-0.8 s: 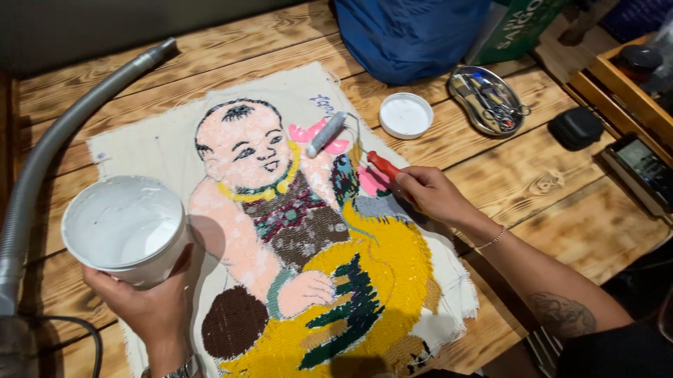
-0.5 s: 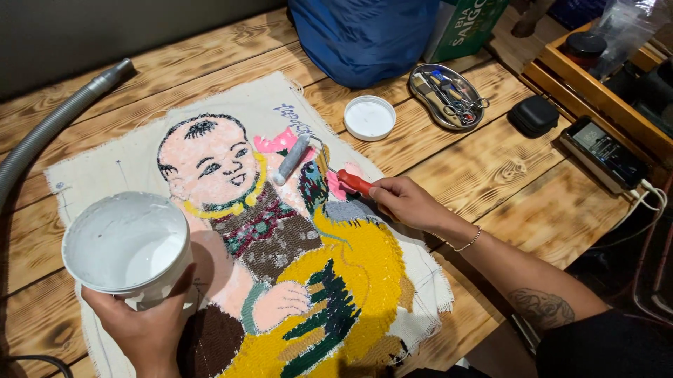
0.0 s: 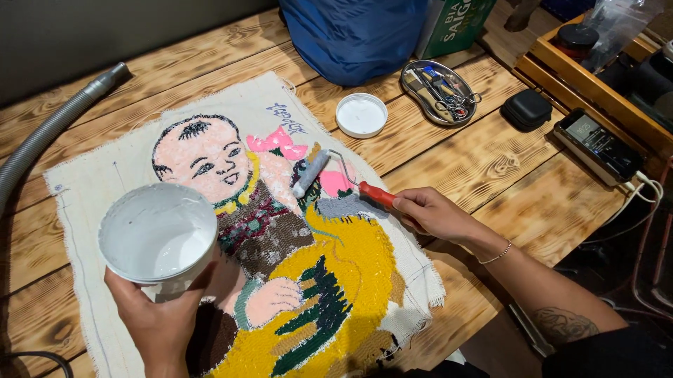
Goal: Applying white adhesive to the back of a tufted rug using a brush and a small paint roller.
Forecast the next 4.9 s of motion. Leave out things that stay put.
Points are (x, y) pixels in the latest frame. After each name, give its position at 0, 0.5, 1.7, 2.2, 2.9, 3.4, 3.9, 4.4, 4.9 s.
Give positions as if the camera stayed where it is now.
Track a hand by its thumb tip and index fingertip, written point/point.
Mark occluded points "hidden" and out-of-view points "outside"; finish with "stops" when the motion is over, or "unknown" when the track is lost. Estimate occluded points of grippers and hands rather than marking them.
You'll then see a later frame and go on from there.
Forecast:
white plastic adhesive tub: (159, 237) (166, 238) (261, 183) (266, 182) (263, 182) (265, 181) (259, 184) (252, 186) (247, 191)
small paint roller with red handle: (360, 187) (377, 191) (366, 165) (374, 181) (387, 190) (390, 180) (391, 171) (383, 163) (378, 147)
left hand: (214, 268)/(127, 246) (217, 270)/(128, 249) (292, 227)/(222, 180) (297, 224)/(231, 180) (300, 220)/(234, 183) (302, 217)/(240, 186) (300, 217)/(238, 188) (294, 219)/(233, 193) (290, 223)/(226, 194)
right hand: (394, 202)/(394, 220) (414, 207)/(410, 224) (396, 181)/(398, 199) (410, 192)/(411, 209) (425, 197)/(427, 212) (428, 186)/(430, 203) (430, 176)/(432, 195) (425, 166)/(419, 180) (419, 142)/(412, 164)

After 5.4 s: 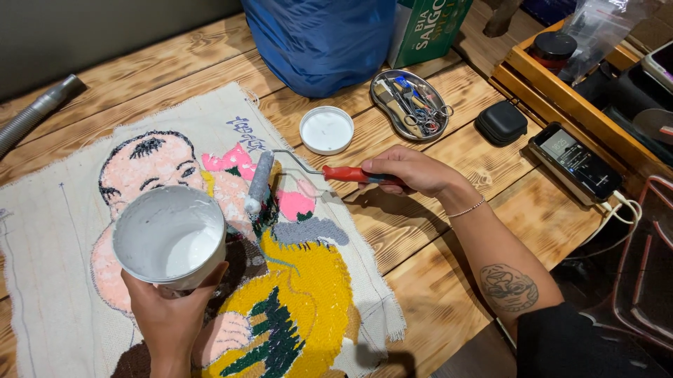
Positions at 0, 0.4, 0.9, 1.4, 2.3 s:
small paint roller with red handle: (324, 173) (330, 170) (334, 178) (333, 193) (316, 180)
right hand: (366, 164)/(362, 187) (374, 160)/(367, 182) (377, 175)/(374, 191) (373, 187)/(372, 202) (353, 179)/(355, 196)

